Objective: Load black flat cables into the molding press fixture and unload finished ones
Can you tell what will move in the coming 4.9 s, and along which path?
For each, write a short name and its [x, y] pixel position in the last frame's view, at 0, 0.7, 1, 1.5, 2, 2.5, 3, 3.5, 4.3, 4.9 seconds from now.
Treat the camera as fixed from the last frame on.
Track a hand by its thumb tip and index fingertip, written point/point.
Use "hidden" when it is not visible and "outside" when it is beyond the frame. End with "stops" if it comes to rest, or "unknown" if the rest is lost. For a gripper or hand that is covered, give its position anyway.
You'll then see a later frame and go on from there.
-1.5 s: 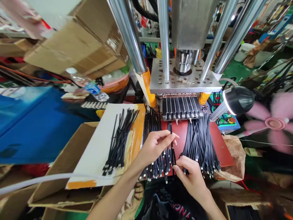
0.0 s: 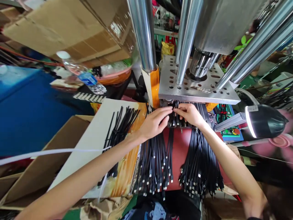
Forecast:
pair of black flat cables: hidden hidden hidden hidden hidden hidden [180, 155] [185, 176] [192, 179] [175, 151]
left hand: [168, 117]/[173, 111] [174, 132]/[178, 122] [173, 132]/[178, 123] [177, 126]/[178, 114] [175, 101]/[176, 99] [153, 142]/[150, 148] [175, 169]/[170, 179] [177, 202]/[171, 211] [190, 166]/[190, 173] [177, 118]/[177, 121]
right hand: [171, 110]/[178, 116] [173, 108]/[179, 113] [172, 108]/[179, 113] [183, 115]/[177, 107] [182, 99]/[176, 96] [205, 154]/[207, 162] [182, 179]/[186, 194] [184, 171]/[183, 182] [191, 176]/[184, 173] [171, 176]/[177, 183]

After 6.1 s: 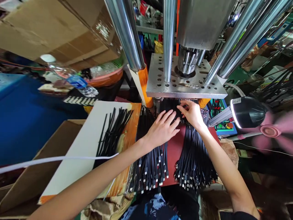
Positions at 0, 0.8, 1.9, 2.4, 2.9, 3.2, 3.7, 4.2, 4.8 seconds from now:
pair of black flat cables: hidden hidden [182, 162] [184, 168] [189, 162] [185, 160] [186, 111] stops
left hand: [177, 130]/[180, 120] [176, 102]/[175, 99] [183, 167]/[181, 178] [182, 165]/[182, 161] [186, 160]/[188, 163] [188, 152]/[185, 158] [177, 102]/[177, 105] [181, 128]/[186, 120] [189, 130]/[188, 116]
right hand: [178, 107]/[178, 106] [182, 100]/[180, 97] [175, 194]/[179, 201] [176, 165]/[181, 178] [184, 166]/[181, 172] [175, 164]/[182, 176] [190, 123]/[194, 131] [184, 105]/[188, 112] [195, 115]/[186, 112]

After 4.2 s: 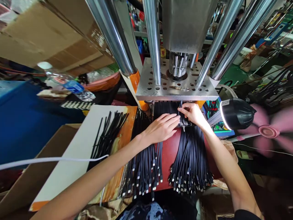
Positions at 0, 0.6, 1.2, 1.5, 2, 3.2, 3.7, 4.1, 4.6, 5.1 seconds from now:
pair of black flat cables: hidden hidden hidden hidden hidden [170, 172] [184, 172] [178, 163] [184, 157] [189, 127]
left hand: [175, 130]/[180, 123] [183, 133]/[183, 118] [180, 104]/[180, 101] [164, 141]/[160, 143] [152, 145]/[152, 138] [177, 185]/[173, 196] [180, 196]/[176, 201] [185, 149]/[184, 152] [188, 160]/[186, 163] [183, 110]/[182, 115]
right hand: [177, 107]/[182, 114] [189, 117]/[180, 114] [185, 99]/[183, 97] [193, 144]/[197, 143] [198, 155]/[198, 158] [176, 214]/[178, 219] [184, 165]/[183, 175] [179, 175]/[175, 179] [178, 164]/[179, 174] [187, 152]/[197, 161]

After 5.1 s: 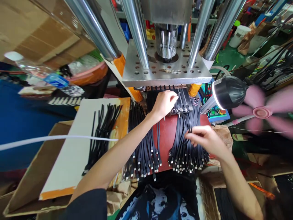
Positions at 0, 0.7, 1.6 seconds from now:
pair of black flat cables: [183, 113] [184, 100] [184, 98]
left hand: [177, 97]/[176, 102] [180, 115]/[184, 109] [184, 103]/[183, 92]
right hand: [182, 135]/[192, 143] [178, 93]/[184, 99] [186, 93]/[181, 88]

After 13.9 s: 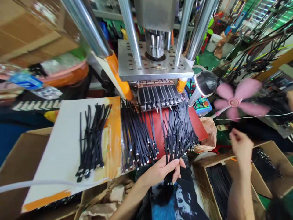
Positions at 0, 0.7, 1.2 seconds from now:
bunch of molded black flat cables: [170, 141] [108, 136] [82, 141]
left hand: [179, 160]/[183, 170] [102, 172]/[112, 170] [100, 176]/[97, 167]
right hand: [235, 132]/[234, 131] [90, 144]/[105, 141] [158, 152]/[159, 150]

